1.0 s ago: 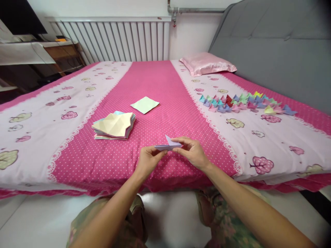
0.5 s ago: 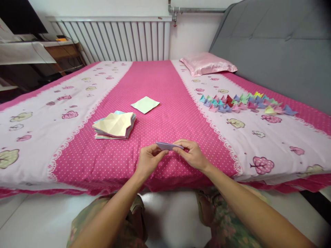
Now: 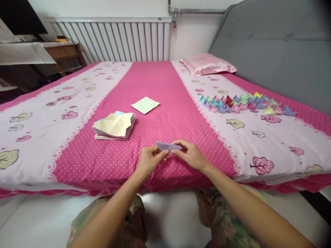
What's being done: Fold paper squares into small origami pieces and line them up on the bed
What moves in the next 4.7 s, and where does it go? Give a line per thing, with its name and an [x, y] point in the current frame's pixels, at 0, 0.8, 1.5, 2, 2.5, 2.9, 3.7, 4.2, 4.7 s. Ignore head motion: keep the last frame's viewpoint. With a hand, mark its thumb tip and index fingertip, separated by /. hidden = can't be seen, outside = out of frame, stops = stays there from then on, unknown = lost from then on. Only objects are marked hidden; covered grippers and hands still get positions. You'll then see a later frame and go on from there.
lavender origami paper piece: [168, 147] [166, 146] [169, 146] [171, 148] [174, 153] [176, 152] [172, 149] [172, 148] [174, 151]
left hand: [170, 152]/[169, 153] [169, 150]/[169, 150] [169, 149]/[169, 150] [170, 148]/[171, 152] [173, 150]/[176, 153] [173, 150]/[178, 148] [170, 151]/[174, 141] stops
right hand: [172, 151]/[171, 147] [175, 148]/[172, 143] [175, 148]/[172, 144] [176, 148]/[173, 149] [174, 153]/[171, 143] [173, 149]/[172, 147] [178, 147]/[172, 146] [173, 153]/[177, 140] [175, 147]/[178, 141]

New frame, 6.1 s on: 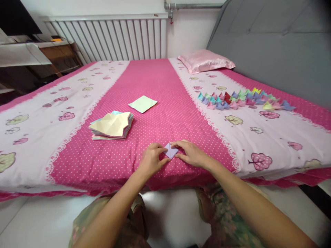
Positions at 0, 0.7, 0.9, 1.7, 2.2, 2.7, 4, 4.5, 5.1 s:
lavender origami paper piece: [171, 151] [171, 150] [171, 150] [170, 150] [171, 151] [170, 150] [165, 152] [167, 149] [166, 143]
left hand: [169, 157]/[168, 151] [166, 154]/[168, 151] [166, 152]/[168, 151] [165, 147]/[162, 150] [166, 148]/[166, 149] [161, 149]/[165, 149] [169, 148]/[167, 153] [169, 151]/[168, 152] [162, 147]/[163, 143]
right hand: [176, 155]/[170, 148] [175, 155]/[171, 150] [175, 154]/[171, 150] [173, 147]/[175, 148] [171, 148]/[169, 146] [179, 148]/[170, 146] [169, 153]/[169, 148] [173, 146]/[174, 146] [175, 143]/[174, 141]

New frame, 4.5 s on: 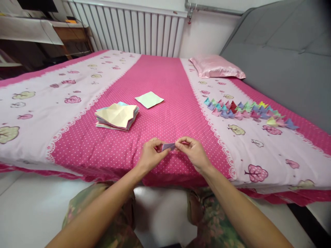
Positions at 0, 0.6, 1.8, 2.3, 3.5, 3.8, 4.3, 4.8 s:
left hand: [170, 149]/[169, 149] [165, 143]/[166, 140] [170, 145]/[169, 137] [169, 145]/[168, 148] [174, 148]/[174, 137] [171, 145]/[174, 139] [170, 147]/[172, 136] [167, 150]/[171, 137]
right hand: [176, 144]/[176, 144] [178, 141]/[177, 139] [173, 145]/[178, 143] [170, 150]/[173, 144] [174, 144]/[173, 140] [170, 151]/[170, 141] [171, 149]/[169, 143] [174, 149]/[169, 144]

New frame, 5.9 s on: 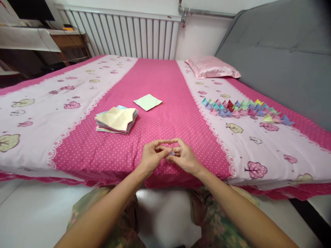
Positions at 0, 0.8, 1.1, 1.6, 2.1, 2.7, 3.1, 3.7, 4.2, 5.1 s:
left hand: [174, 150]/[172, 143] [169, 148]/[170, 146] [170, 150]/[171, 147] [170, 151]/[173, 148] [165, 152]/[168, 150] [162, 153]/[164, 150] [165, 155]/[165, 151] [167, 152]/[167, 153] stops
right hand: [165, 157]/[169, 145] [170, 152]/[170, 143] [171, 149]/[171, 146] [172, 149]/[172, 149] [175, 148]/[173, 148] [178, 151]/[172, 151] [176, 152]/[169, 150] [173, 152]/[170, 154] [173, 150]/[171, 151] [171, 150]/[167, 150]

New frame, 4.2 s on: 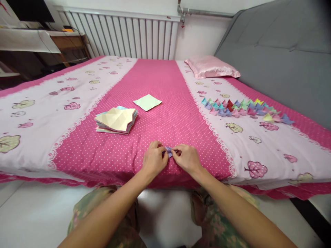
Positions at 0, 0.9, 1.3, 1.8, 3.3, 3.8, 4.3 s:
lavender origami paper piece: [169, 152] [169, 154] [167, 150] [168, 151] [168, 152] [167, 150] [176, 138]
left hand: [166, 152]/[167, 153] [166, 151]/[168, 152] [164, 151]/[165, 148] [164, 150]/[166, 150] [165, 149]/[164, 151] [153, 137]/[156, 135] [149, 133]/[149, 129]
right hand: [173, 150]/[171, 151] [170, 150]/[167, 150] [171, 149]/[168, 149] [170, 150]/[167, 149] [172, 149]/[171, 152] [175, 158]/[172, 149] [183, 143]/[179, 142]

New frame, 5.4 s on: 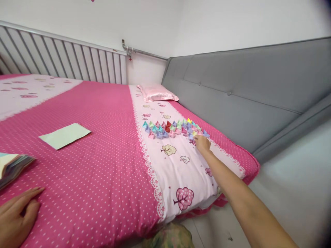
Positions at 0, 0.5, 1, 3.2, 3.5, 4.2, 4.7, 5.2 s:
right hand: [196, 139]/[193, 138] [193, 139]/[193, 133] [192, 164]/[198, 155] [162, 189]/[173, 177] [162, 191]/[174, 179] [163, 194]/[174, 181] [170, 203]/[170, 184] [172, 201]/[170, 184]

